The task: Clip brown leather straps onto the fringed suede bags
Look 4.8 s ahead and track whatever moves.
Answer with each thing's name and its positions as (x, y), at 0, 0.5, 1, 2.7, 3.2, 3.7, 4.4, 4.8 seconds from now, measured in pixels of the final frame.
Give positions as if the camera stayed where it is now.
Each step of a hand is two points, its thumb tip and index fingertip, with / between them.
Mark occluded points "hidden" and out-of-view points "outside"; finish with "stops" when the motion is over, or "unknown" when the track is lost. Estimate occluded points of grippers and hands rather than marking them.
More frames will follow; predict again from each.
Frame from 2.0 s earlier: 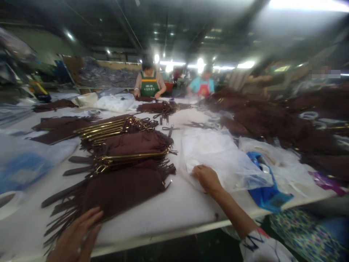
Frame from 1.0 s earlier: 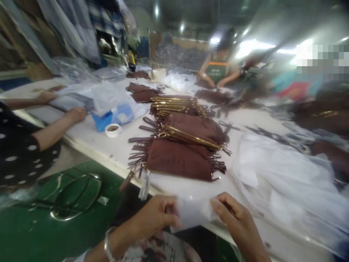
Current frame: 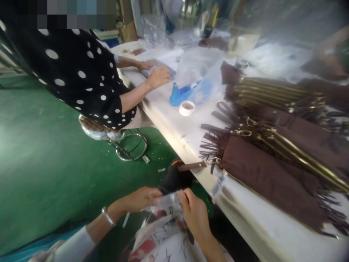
small clear plastic sleeve: (168, 201) (166, 189) (161, 184) hidden hidden (195, 189) (191, 172) (193, 176)
brown leather strap: (191, 167) (190, 166) (185, 172) hidden hidden (199, 185) (194, 171) (196, 174)
left hand: (163, 204)/(162, 204) (167, 188)/(164, 192) (162, 184)/(162, 187) unknown
right hand: (182, 193)/(182, 201) (188, 173)/(191, 170) (185, 172)/(185, 178) unknown

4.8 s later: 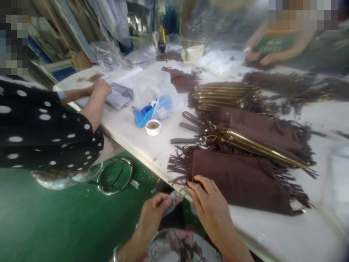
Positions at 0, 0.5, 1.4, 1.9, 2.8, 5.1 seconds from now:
small clear plastic sleeve: (172, 202) (183, 200) (177, 241) (180, 229) (177, 242) hidden
brown leather strap: (174, 199) (183, 200) (177, 239) (180, 229) (178, 241) hidden
left hand: (171, 200)/(173, 202) (188, 192)/(187, 197) (180, 207)/(183, 206) (188, 208)/(184, 208) (190, 215)/(186, 215) unknown
right hand: (194, 190)/(189, 184) (202, 205)/(196, 189) (190, 213)/(191, 209) (190, 222)/(188, 213) (197, 220)/(188, 214) unknown

